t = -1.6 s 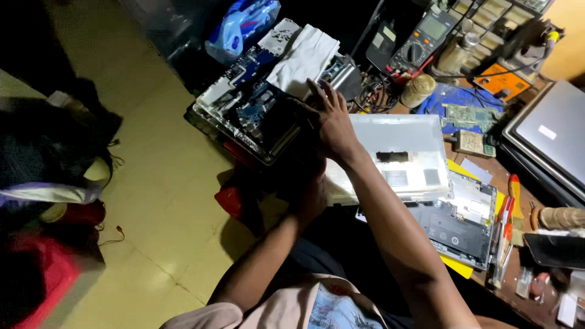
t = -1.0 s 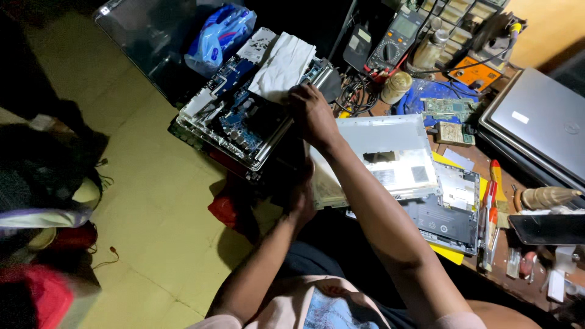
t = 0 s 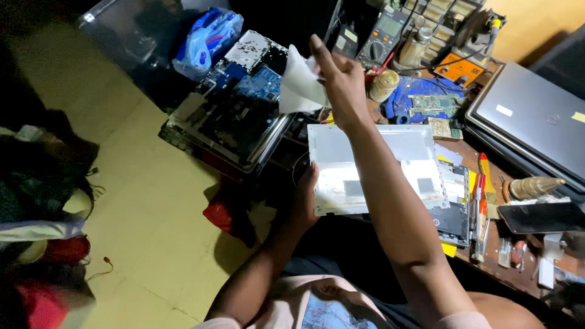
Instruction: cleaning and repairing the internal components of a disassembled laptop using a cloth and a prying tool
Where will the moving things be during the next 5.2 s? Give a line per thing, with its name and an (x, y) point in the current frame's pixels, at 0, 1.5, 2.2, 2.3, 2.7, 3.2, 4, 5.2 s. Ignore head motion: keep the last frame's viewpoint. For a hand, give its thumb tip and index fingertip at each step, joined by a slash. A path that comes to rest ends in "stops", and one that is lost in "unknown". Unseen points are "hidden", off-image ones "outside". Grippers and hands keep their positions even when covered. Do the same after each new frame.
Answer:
silver laptop bottom cover: (377, 169) (375, 182) (417, 194) (421, 197) (413, 199) (414, 196) (411, 198) (412, 184)
white cleaning tissue: (300, 84) hidden (406, 170) (410, 171) (427, 168) (448, 174) (484, 181) (451, 195)
left hand: (331, 198)/(314, 166) (327, 164)/(333, 158) (366, 177)/(371, 171) (370, 183)/(373, 175) (359, 192)/(364, 185) (354, 185)/(359, 177) (354, 186)/(364, 182) (364, 168)/(375, 166)

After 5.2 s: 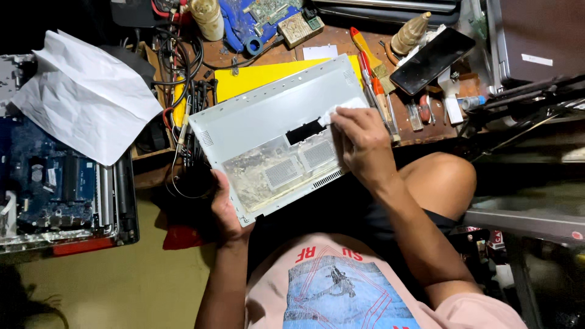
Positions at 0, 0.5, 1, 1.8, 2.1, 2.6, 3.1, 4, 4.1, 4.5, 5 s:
silver laptop bottom cover: (282, 139) (282, 135) (288, 113) (309, 120) (335, 126) (354, 100) (335, 101) (301, 115) (301, 114) (299, 118) (303, 140)
white cleaning tissue: (328, 118) (325, 120) (327, 128) (261, 159) (272, 141) (307, 169) (311, 158) (407, 102) (405, 104) (364, 98) (366, 47)
left hand: (219, 162)/(234, 146) (222, 161)/(232, 145) (220, 150)/(238, 133) (240, 162)/(265, 153) (267, 159)/(288, 169) (288, 142)/(304, 148) (264, 140)/(279, 145) (226, 150)/(241, 139) (225, 154)/(240, 143) (218, 164)/(236, 161) (239, 184)/(245, 178)
right hand: (339, 121)/(331, 116) (340, 130)/(334, 125) (344, 136)/(336, 129) (278, 153)/(271, 154) (287, 148)/(279, 146) (321, 166)/(310, 165) (336, 160)/(322, 158) (411, 100)/(410, 97) (406, 103)/(403, 102) (379, 107)/(377, 103) (375, 58)/(373, 56)

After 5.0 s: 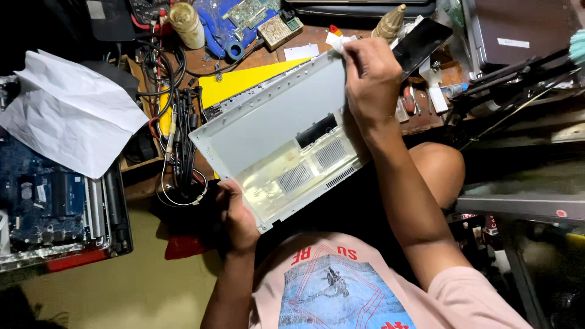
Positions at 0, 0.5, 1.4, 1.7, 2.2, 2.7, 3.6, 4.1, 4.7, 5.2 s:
silver laptop bottom cover: (288, 139) (306, 136) (269, 99) (295, 94) outside outside hidden hidden hidden hidden
white cleaning tissue: (338, 42) (361, 71) (398, 118) (329, 160) (353, 43) outside (359, 108) (381, 86) (337, 109) (316, 110)
opened laptop chassis with battery: (191, 148) (191, 148) (191, 148) (191, 148) (191, 148) (191, 148) (279, 96) (277, 96) (262, 92) (254, 92)
left hand: (227, 186)/(234, 180) (238, 175)/(253, 178) (198, 145)/(215, 139) (216, 115)/(224, 110) (267, 67)/(277, 56) (266, 119)/(285, 132) (214, 135)/(227, 140) (213, 136)/(227, 146) stops
right hand: (349, 52)/(346, 50) (276, 114)/(275, 111) (409, 105)/(407, 97) (350, 126)/(332, 131) (363, 17)/(360, 26) outside (389, 83)/(365, 93) (390, 88)/(402, 69) (344, 117)/(345, 111) (325, 115)/(325, 116)

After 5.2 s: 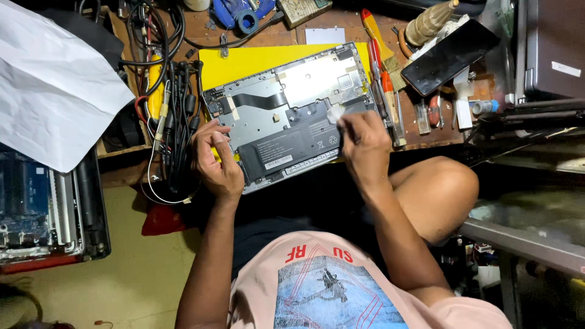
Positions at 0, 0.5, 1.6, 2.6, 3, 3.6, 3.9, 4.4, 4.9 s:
white cleaning tissue: (335, 114) (321, 127) (238, 147) (290, 137) (290, 137) (290, 137) (290, 137) (290, 137) (312, 117)
left hand: (213, 133)/(228, 144) (214, 134)/(228, 145) (203, 139)/(218, 139) (222, 135)/(229, 133) (329, 122)/(331, 113) (336, 122)/(339, 110) (335, 119)/(339, 109) (331, 121)/(337, 110) (318, 123)/(330, 107)
right hand: (342, 119)/(342, 120) (330, 132)/(332, 132) (252, 153)/(242, 156) (354, 122)/(351, 115) (345, 110)/(344, 106) (346, 109)/(344, 106) (347, 107)/(346, 105) (346, 107)/(347, 106) (347, 121)/(345, 110)

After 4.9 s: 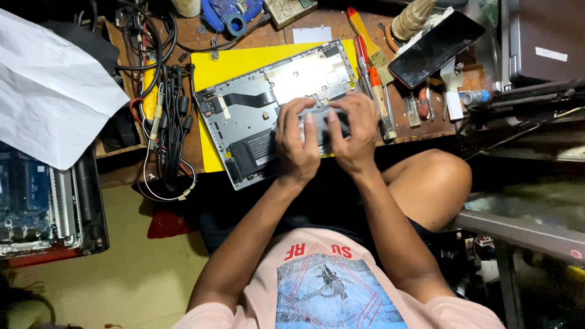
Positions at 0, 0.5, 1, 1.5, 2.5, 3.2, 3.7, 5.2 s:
white cleaning tissue: (298, 110) (318, 93) (311, 95) (315, 93) (320, 87) (241, 95) (267, 119) (286, 133)
left hand: (302, 115)/(313, 100) (230, 118)/(231, 109) (234, 116)/(237, 112) (235, 118)/(238, 114) (221, 125)/(227, 115) (208, 125)/(211, 112) (200, 128)/(207, 113) (211, 134)/(220, 114)
right hand: (332, 114)/(330, 103) (325, 98)/(328, 99) (322, 98)/(327, 100) (328, 96)/(331, 99) (329, 95)/(332, 97) (258, 101)/(262, 98) (277, 135)/(276, 131) (306, 151)/(301, 143)

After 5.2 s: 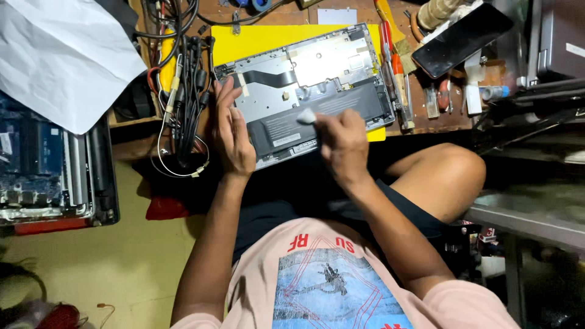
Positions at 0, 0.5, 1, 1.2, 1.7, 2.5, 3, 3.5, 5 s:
white cleaning tissue: (306, 116) (363, 92) (317, 110) (358, 78) (319, 113) (406, 94) (396, 40) stops
thin metal prying tool: (390, 71) (390, 71) (390, 71) (390, 71) (390, 71) (390, 71) (391, 78) (393, 88) (386, 95)
left hand: (236, 109)/(244, 90) (314, 138)/(298, 104) (324, 145)/(317, 111) (324, 149)/(319, 116) (326, 150)/(315, 116) (314, 154)/(287, 122) (320, 150)/(305, 112) (320, 151)/(306, 113) (406, 107)/(400, 104)
right hand: (324, 136)/(321, 127) (370, 111)/(367, 109) (336, 120)/(330, 113) (363, 96)/(359, 95) (340, 123)/(336, 119) (409, 82)/(415, 72) (396, 104)/(406, 104) (405, 110)/(405, 103) (423, 101)/(415, 97)

